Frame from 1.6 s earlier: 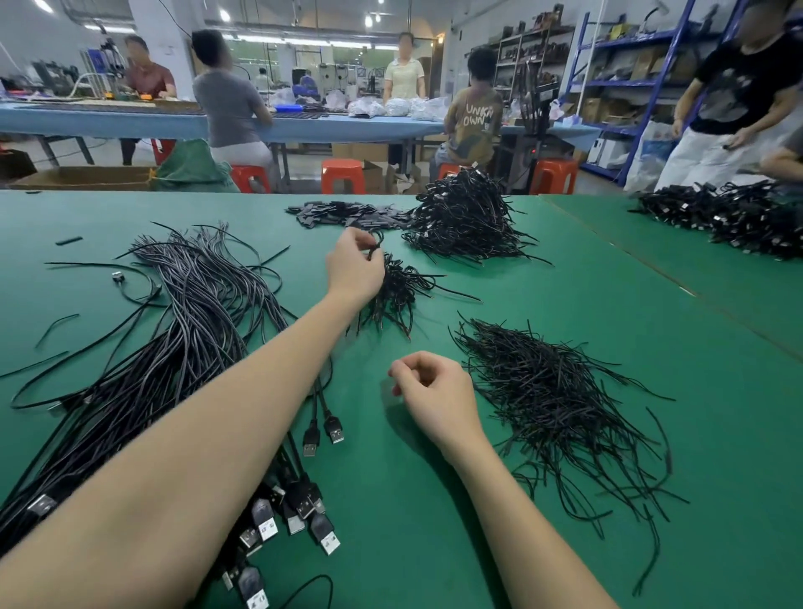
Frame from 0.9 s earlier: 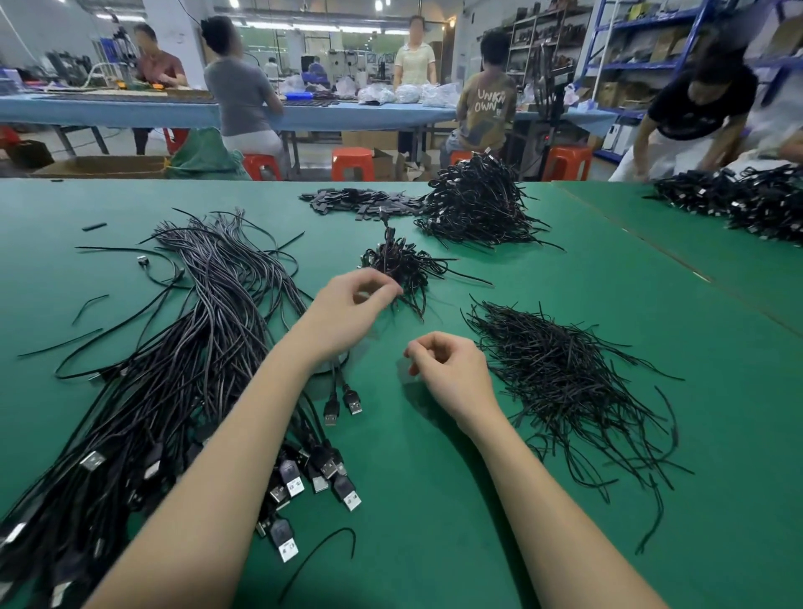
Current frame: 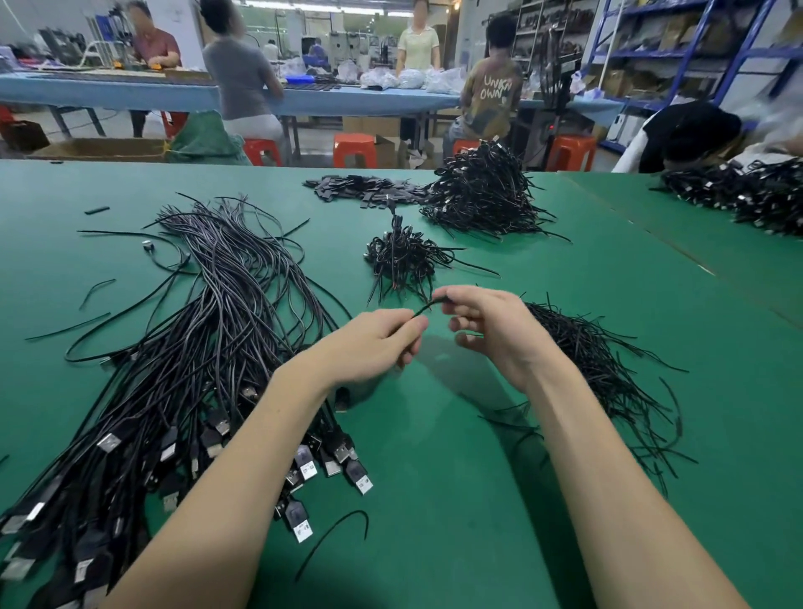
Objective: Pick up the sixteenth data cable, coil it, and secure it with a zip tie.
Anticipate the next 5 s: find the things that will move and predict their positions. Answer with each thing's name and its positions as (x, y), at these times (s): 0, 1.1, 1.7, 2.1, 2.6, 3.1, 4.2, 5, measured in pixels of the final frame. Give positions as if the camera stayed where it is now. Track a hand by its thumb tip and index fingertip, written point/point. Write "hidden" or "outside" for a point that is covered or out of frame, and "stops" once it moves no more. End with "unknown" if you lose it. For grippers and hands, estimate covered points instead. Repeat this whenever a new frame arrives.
black USB cable: (424, 308) (438, 303) (405, 303) (423, 309) (409, 306) (414, 332) (420, 310) (432, 302)
left hand: (425, 317)/(413, 353) (429, 275)/(468, 326) (413, 255)/(467, 286) (431, 286)/(462, 326) (415, 262)/(462, 287) (424, 300)/(448, 334) (407, 269)/(394, 293) (423, 300)/(436, 303)
right hand: (441, 292)/(429, 293) (486, 267)/(485, 263) (458, 359)/(452, 339) (461, 283)/(459, 268) (418, 367)/(440, 368) (472, 301)/(447, 291) (441, 290)/(431, 292) (444, 283)/(430, 282)

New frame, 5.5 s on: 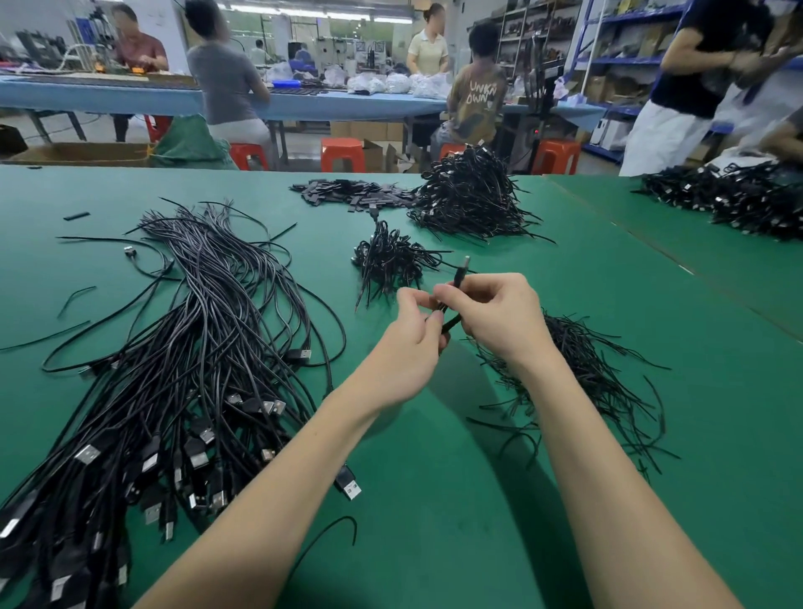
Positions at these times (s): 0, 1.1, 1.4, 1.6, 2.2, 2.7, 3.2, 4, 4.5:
black USB cable: (448, 314) (413, 314) (419, 315) (424, 312) (418, 318) (415, 308) (463, 364) (422, 321) (412, 320)
black twist tie: hidden (479, 411) (468, 285) (440, 279) (420, 320) (430, 314) (456, 340) (428, 308) (430, 288)
left hand: (438, 308)/(439, 309) (400, 314)/(398, 317) (407, 316)/(404, 319) (411, 315)/(406, 318) (408, 295)/(406, 314) (411, 296)/(406, 306) (458, 361)/(447, 364) (428, 318)/(426, 310) (422, 291)/(421, 300)
right hand: (436, 285)/(449, 311) (484, 415)/(489, 406) (464, 296)/(461, 289) (448, 285)/(447, 276) (435, 315)/(426, 316) (436, 314)/(428, 321) (455, 335)/(454, 334) (429, 308)/(433, 314) (431, 293)/(433, 300)

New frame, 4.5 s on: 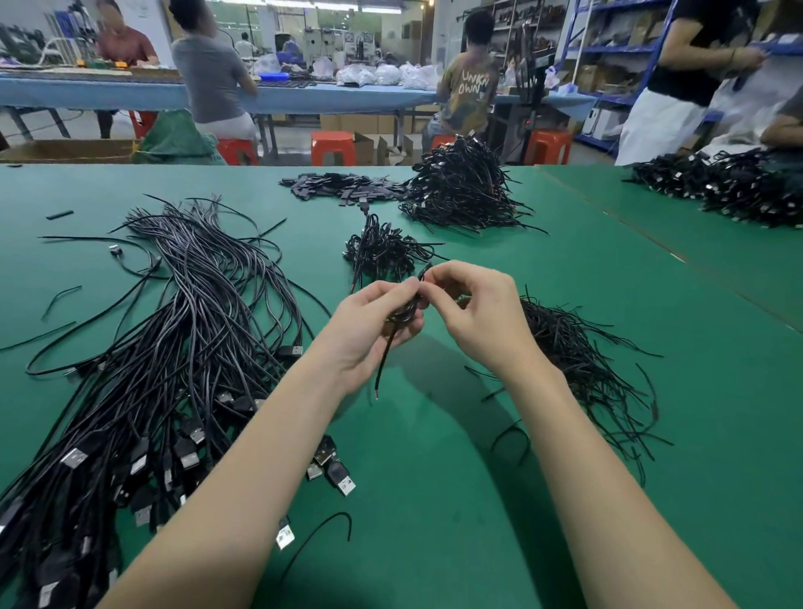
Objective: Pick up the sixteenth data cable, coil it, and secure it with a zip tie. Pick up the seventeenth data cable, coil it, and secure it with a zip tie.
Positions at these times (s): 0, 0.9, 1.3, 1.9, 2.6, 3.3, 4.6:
black twist tie: (422, 281) (430, 293) (423, 292) (417, 293) (415, 298) (418, 295) hidden
left hand: (413, 284)/(413, 293) (423, 292)/(413, 280) (415, 291)/(411, 277) (410, 291)/(407, 278) (408, 295)/(404, 279) (407, 291)/(407, 281) (407, 297)/(409, 308)
right hand: (423, 286)/(425, 293) (442, 296)/(432, 278) (428, 289)/(432, 298) (427, 294)/(425, 309) (423, 297)/(425, 308) (428, 301)/(426, 299) (408, 333)/(400, 349)

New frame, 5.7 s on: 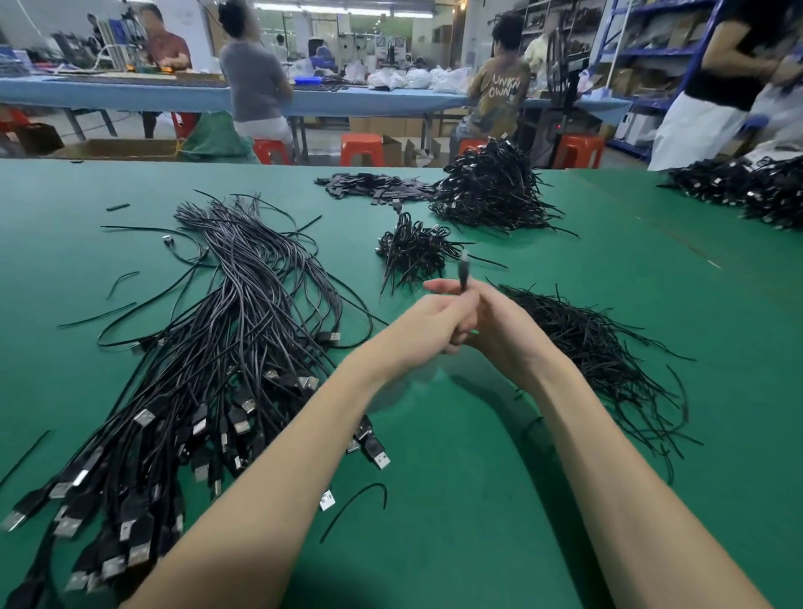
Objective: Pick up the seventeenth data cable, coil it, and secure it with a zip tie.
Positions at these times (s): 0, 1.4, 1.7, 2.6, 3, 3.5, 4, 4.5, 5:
black USB cable: (463, 276) (431, 286) (405, 285) (418, 334) (408, 279) (435, 304) (446, 280) (444, 291) (433, 285)
left hand: (480, 292)/(460, 331) (406, 236)/(453, 250) (417, 238)/(466, 263) (443, 297)/(469, 345) (395, 243)/(441, 248) (421, 254)/(417, 280) (438, 280)/(457, 279) (430, 280)/(441, 299) (417, 285)/(418, 285)
right hand: (457, 279)/(424, 294) (448, 306)/(448, 301) (443, 318)/(457, 320) (472, 310)/(469, 302) (423, 325)/(411, 326) (438, 286)/(435, 283) (452, 275)/(452, 272) (439, 271)/(442, 265) (477, 324)/(488, 325)

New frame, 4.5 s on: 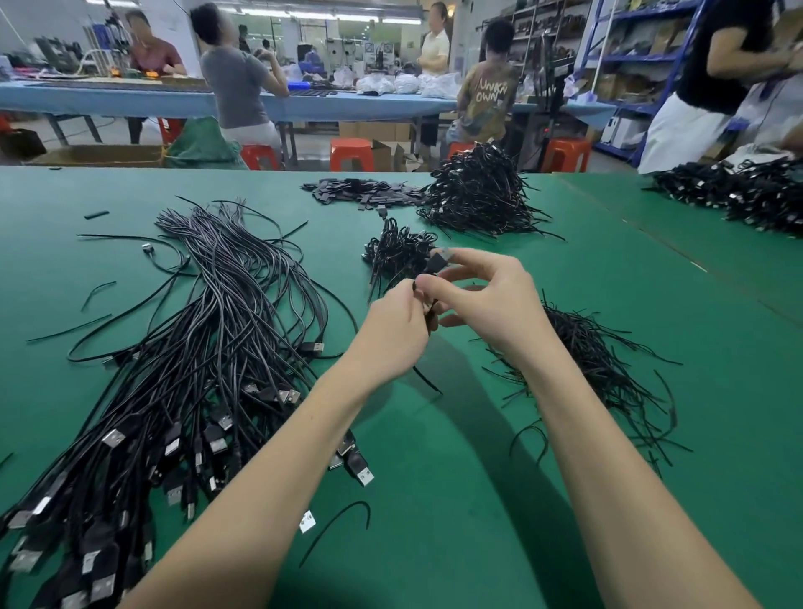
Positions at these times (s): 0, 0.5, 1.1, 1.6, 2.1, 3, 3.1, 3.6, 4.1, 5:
black USB cable: (429, 299) (418, 292) (421, 295) (425, 314) (406, 285) (442, 332) (436, 327) (420, 316) (426, 311) (425, 304)
black twist tie: hidden hidden (461, 309) (423, 303) (428, 294) (443, 311) (438, 305) (439, 304) (431, 291) (440, 289)
left hand: (415, 288)/(426, 306) (402, 292)/(403, 293) (404, 296)/(407, 298) (415, 291)/(415, 301) (392, 270)/(394, 287) (447, 322)/(435, 332) (440, 309)/(430, 314) (439, 311)/(443, 307) (427, 296)/(416, 297) (436, 293)/(422, 290)
right hand: (423, 279)/(426, 273) (463, 332)/(474, 333) (456, 295)/(459, 299) (433, 302)/(420, 303) (442, 301)/(444, 299) (452, 309)/(453, 289) (447, 301)/(456, 284) (440, 305)/(444, 302) (435, 294)/(439, 296) (434, 293)/(443, 302)

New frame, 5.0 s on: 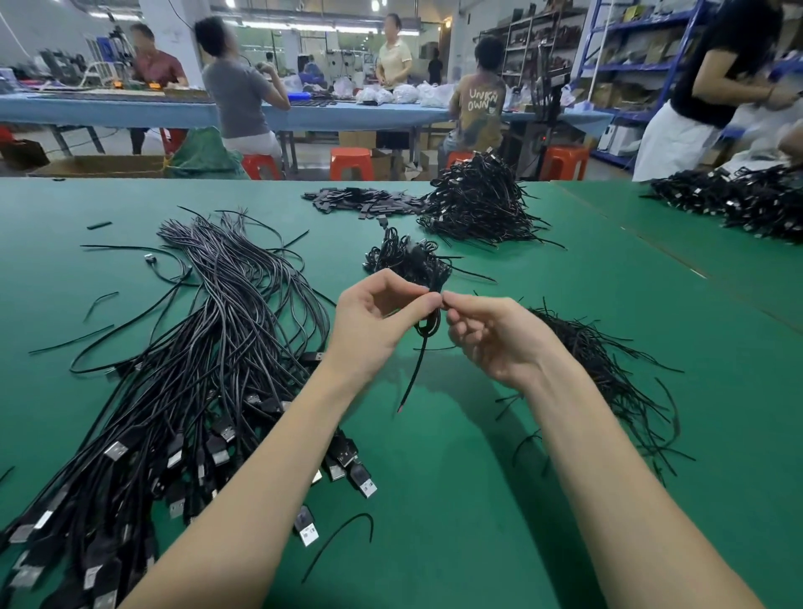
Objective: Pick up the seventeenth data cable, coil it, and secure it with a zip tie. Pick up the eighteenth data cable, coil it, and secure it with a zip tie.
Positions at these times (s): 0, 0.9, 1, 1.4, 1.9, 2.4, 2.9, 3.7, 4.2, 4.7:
black USB cable: (427, 314) (409, 312) (409, 312) (401, 312) (410, 324) (390, 285) (379, 265) (383, 274) stops
black twist tie: (442, 299) (428, 305) (428, 305) (420, 305) (428, 320) hidden hidden hidden hidden hidden
black USB cable: hidden hidden hidden hidden hidden hidden hidden hidden (355, 297) (450, 295)
left hand: (437, 303)/(423, 300) (419, 303)/(408, 303) (420, 304)/(409, 303) (411, 303)/(402, 303) (418, 318)/(409, 317) (400, 293)/(390, 288) (364, 265)/(361, 271) (354, 349)/(349, 340) (403, 318)/(410, 309) (445, 309)/(430, 329)
right hand: (436, 303)/(444, 311) (433, 313)/(434, 301) (434, 309)/(435, 303) (428, 317)/(428, 309) (434, 326)/(428, 313) (420, 318)/(421, 319) (428, 345)/(424, 347) (431, 344)/(429, 348) (419, 353)/(426, 317) (465, 303)/(487, 342)

